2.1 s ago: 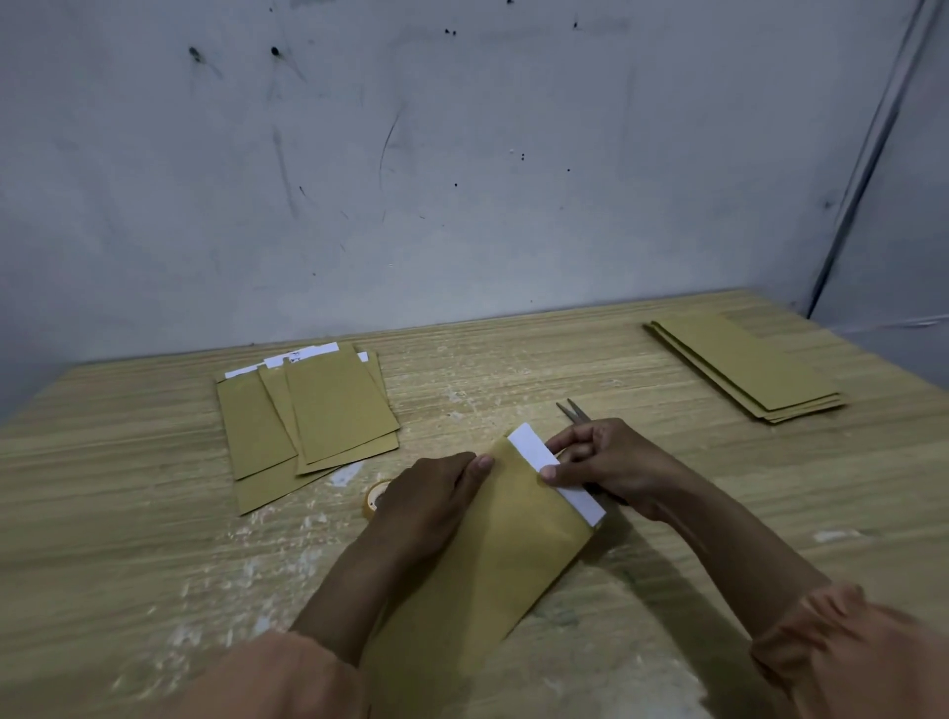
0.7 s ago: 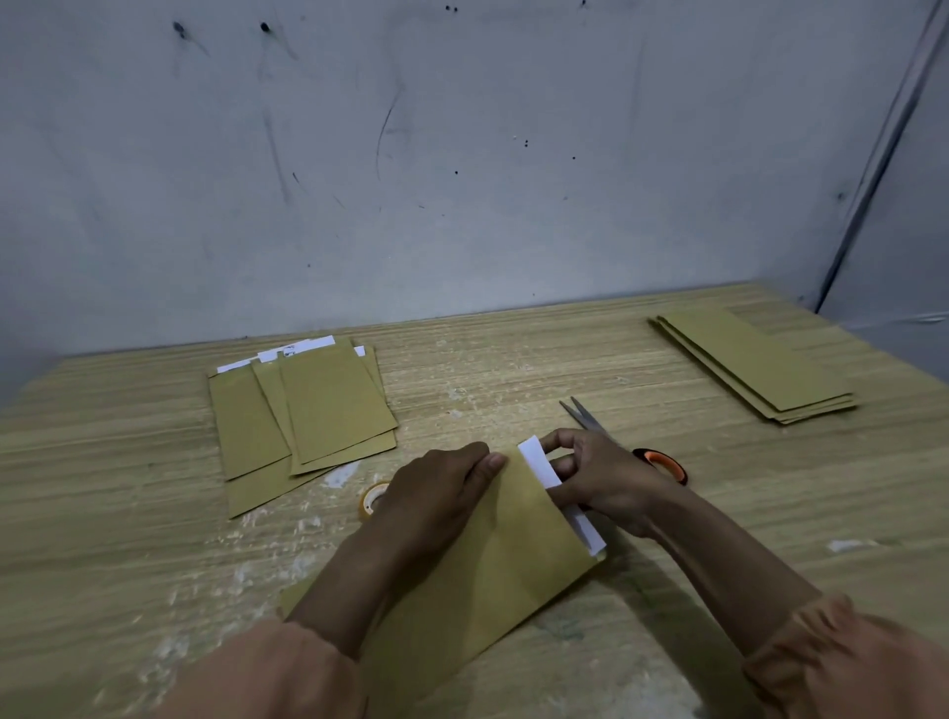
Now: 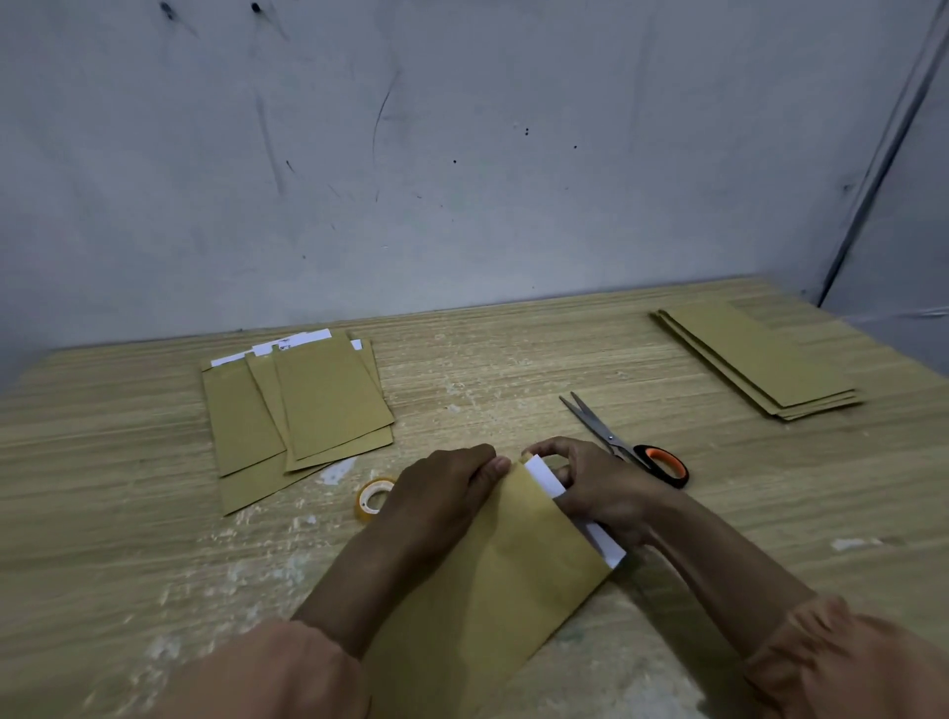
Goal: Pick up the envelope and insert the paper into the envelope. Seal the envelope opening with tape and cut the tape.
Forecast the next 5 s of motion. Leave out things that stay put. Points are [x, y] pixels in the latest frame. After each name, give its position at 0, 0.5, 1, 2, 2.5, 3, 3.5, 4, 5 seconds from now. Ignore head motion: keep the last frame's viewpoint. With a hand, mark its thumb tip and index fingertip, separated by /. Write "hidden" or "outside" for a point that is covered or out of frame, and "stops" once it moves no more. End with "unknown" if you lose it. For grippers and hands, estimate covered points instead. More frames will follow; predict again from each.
brown envelope: [477, 590] [475, 591] [477, 589] [527, 566] [532, 565] [518, 554] [517, 549] [516, 551] [515, 560]
roll of clear yellowish tape: [377, 500] [377, 500] [377, 500] [377, 500] [377, 500] [379, 496] [382, 493] [404, 482] [454, 455]
left hand: [504, 456]/[482, 491] [503, 451]/[489, 485] [504, 444]/[487, 477] [497, 465]/[503, 451] [497, 487]/[494, 492] [427, 496]/[406, 489] [412, 471]/[381, 466] [400, 490]/[392, 506] [456, 474]/[451, 467]
right hand: [530, 517]/[516, 459] [539, 516]/[514, 459] [531, 510]/[502, 460] [525, 444]/[513, 436] [519, 451]/[506, 440] [505, 451]/[490, 434] [504, 457]/[477, 430] [503, 459]/[479, 434] [484, 434]/[474, 429]

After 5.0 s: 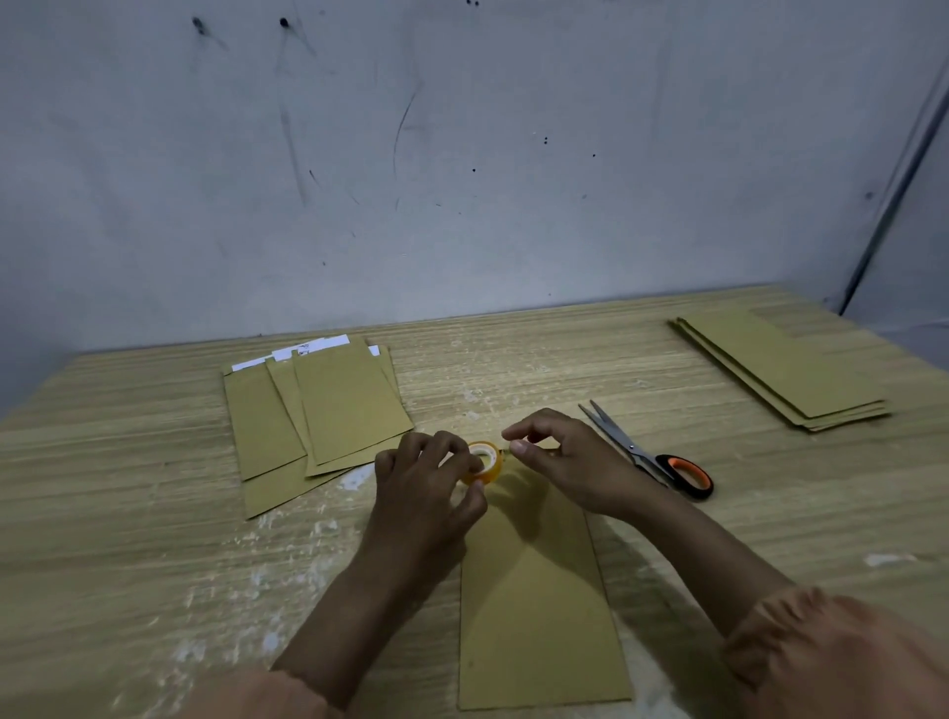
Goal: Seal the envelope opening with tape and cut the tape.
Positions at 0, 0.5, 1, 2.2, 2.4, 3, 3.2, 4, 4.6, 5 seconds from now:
roll of clear yellowish tape: [480, 463] [471, 453] [462, 438] [450, 426] [450, 431] [453, 431] [454, 432] [457, 434] [457, 440] hidden
left hand: [478, 481]/[473, 474] [501, 439]/[475, 443] [495, 420]/[471, 447] [474, 413]/[447, 444] [477, 420]/[444, 448] [481, 425]/[466, 439] [481, 427]/[465, 444] [480, 432]/[464, 448] [477, 437]/[463, 450] [474, 438]/[463, 443]
right hand: [506, 441]/[495, 436] [532, 424]/[533, 438] [553, 418]/[556, 435] [558, 421]/[567, 435] [557, 432]/[573, 449] [562, 435]/[574, 447] [565, 435]/[578, 442] [559, 439]/[583, 447] [558, 441]/[581, 452] [561, 450]/[580, 460]

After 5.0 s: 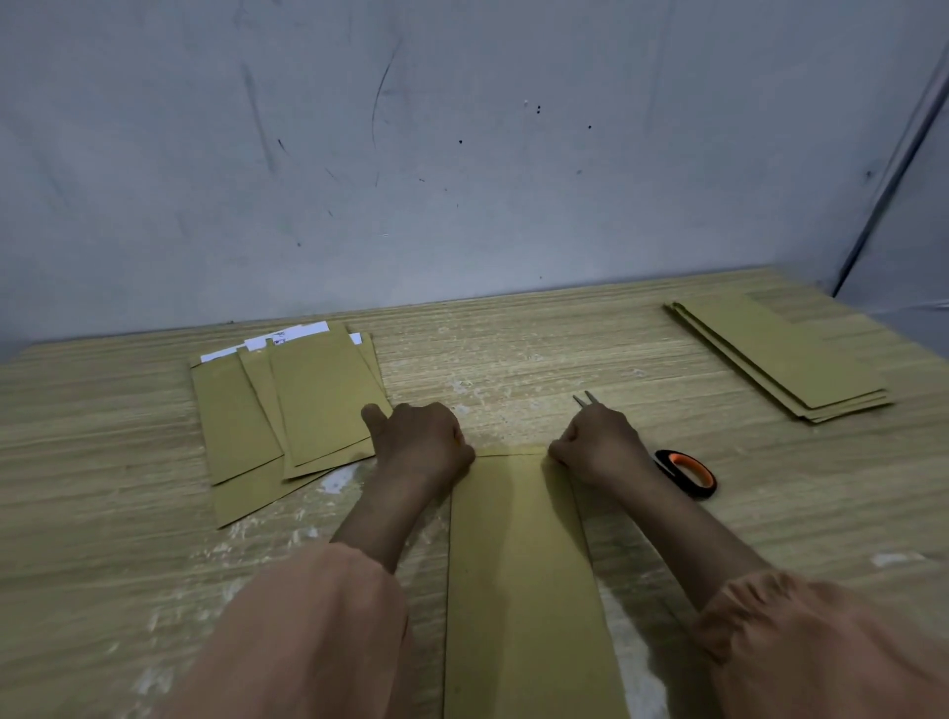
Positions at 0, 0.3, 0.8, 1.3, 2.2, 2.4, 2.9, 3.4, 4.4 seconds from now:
brown envelope: [523, 574] [524, 573] [527, 573] [527, 571] [525, 573] [523, 574] [522, 576] [550, 565] [572, 544]
left hand: [464, 434]/[452, 439] [456, 438]/[451, 434] [458, 441]/[447, 437] [457, 440]/[445, 440] [452, 434]/[438, 441] [441, 436]/[426, 441] [447, 443]/[419, 443] [427, 455]/[408, 446] [425, 446]/[413, 456]
right hand: [556, 445]/[577, 457] [552, 446]/[576, 430] [561, 452]/[576, 436] [480, 448]/[495, 450] [472, 456]/[499, 445] [471, 453]/[501, 443] [445, 451]/[501, 436] [451, 457]/[500, 435] [520, 427]/[517, 420]

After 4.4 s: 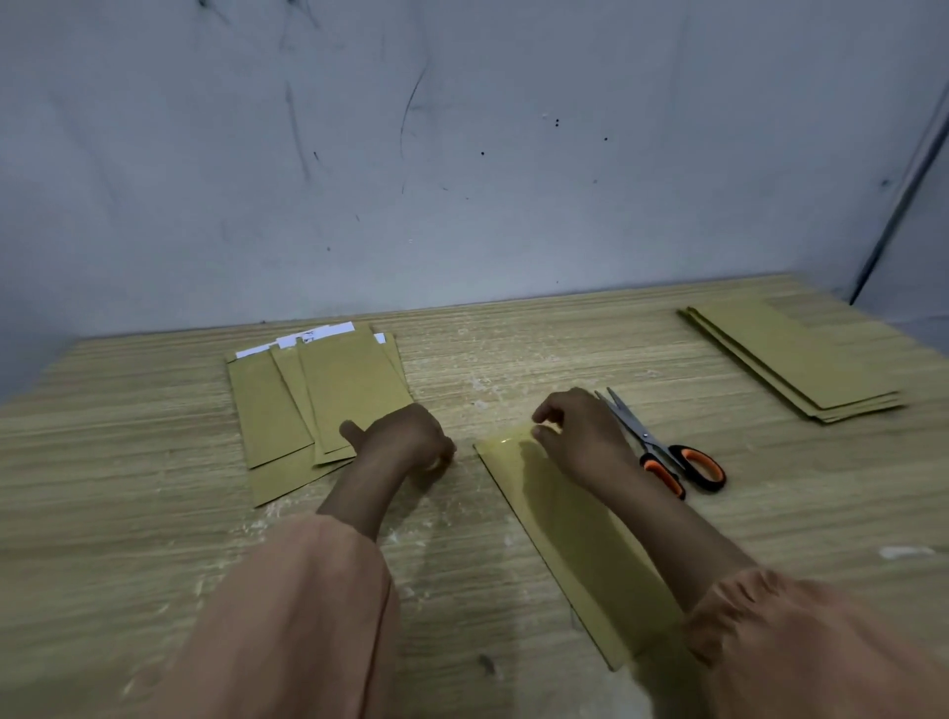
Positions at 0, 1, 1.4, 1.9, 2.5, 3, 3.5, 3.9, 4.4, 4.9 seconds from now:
roll of clear yellowish tape: [430, 465] [443, 457] [441, 454] [437, 456] [429, 459] [415, 473] hidden hidden hidden [401, 484]
black and orange scissors: [657, 446] [573, 465] [544, 504] [528, 494] [528, 500] [523, 507] [518, 513] [528, 506] [577, 453] [650, 442]
left hand: [446, 439]/[433, 449] [471, 433]/[458, 451] [457, 419]/[450, 437] [453, 426]/[446, 443] [446, 431]/[434, 447] [435, 451]/[429, 454] [426, 458]/[429, 444] [438, 418]/[465, 425] [468, 424]/[463, 426] [484, 445]/[473, 437]
right hand: [536, 420]/[533, 415] [551, 480]/[570, 487] [536, 460]/[527, 540] [516, 445]/[501, 518] [505, 456]/[500, 522] [498, 463]/[496, 525] [491, 465]/[496, 528] [509, 444]/[500, 526] [537, 434]/[546, 489] [621, 479]/[668, 449]

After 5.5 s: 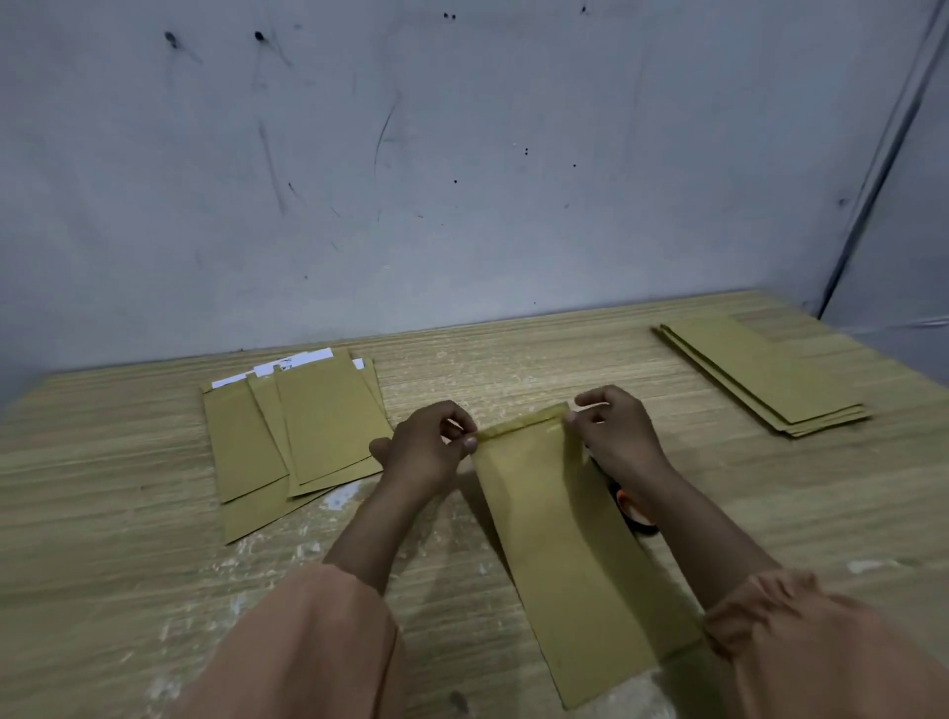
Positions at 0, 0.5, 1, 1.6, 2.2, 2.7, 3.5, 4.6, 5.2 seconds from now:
brown envelope: [575, 541] [560, 551] [553, 555] [550, 544] [552, 545] [554, 533] [624, 463] [746, 371] [755, 364]
left hand: [473, 430]/[475, 428] [505, 413]/[505, 414] [504, 408]/[510, 414] [477, 411]/[483, 416] [483, 408]/[480, 411] [473, 391]/[488, 420] [565, 394]/[548, 390] [702, 359]/[688, 349] [640, 347]/[643, 344]
right hand: [563, 408]/[569, 401] [559, 411]/[566, 410] [561, 411]/[559, 413] [590, 408]/[575, 417] [592, 406]/[577, 413] [592, 402]/[580, 411] [637, 415]/[642, 397] [775, 347]/[778, 337] [687, 350]/[690, 343]

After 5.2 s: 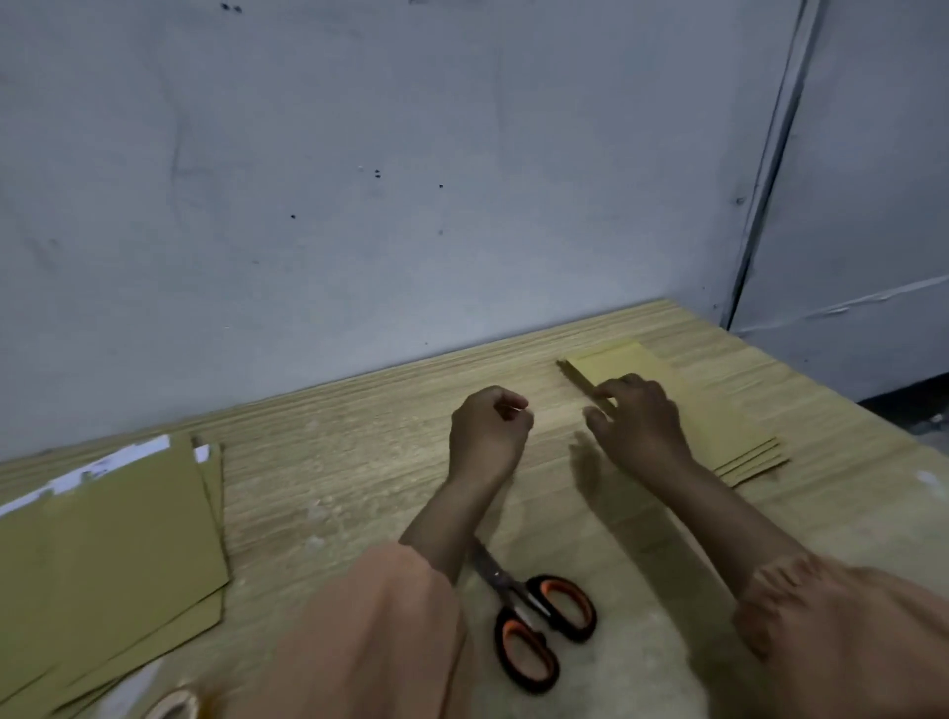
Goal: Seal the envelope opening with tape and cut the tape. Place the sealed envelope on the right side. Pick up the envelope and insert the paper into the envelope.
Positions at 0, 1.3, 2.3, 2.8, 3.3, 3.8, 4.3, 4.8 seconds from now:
brown envelope: [133, 549] [148, 531] [249, 600] outside outside outside outside outside
white paper with handwriting: [113, 463] [130, 442] [252, 433] [388, 475] [391, 497] [403, 565] [393, 573] [366, 585]
left hand: [528, 408]/[530, 405] [116, 586]/[98, 577] [227, 551]/[229, 528] [306, 637]/[322, 630] [314, 595]/[334, 600] [289, 614]/[307, 661] [265, 614]/[295, 678] [276, 615]/[279, 692]
right hand: [585, 401]/[590, 387] [212, 532]/[224, 539] [293, 588]/[300, 615] [396, 530]/[391, 548] [391, 552]/[388, 569] [368, 608]/[355, 597] [340, 635]/[335, 588] [347, 674]/[316, 603]

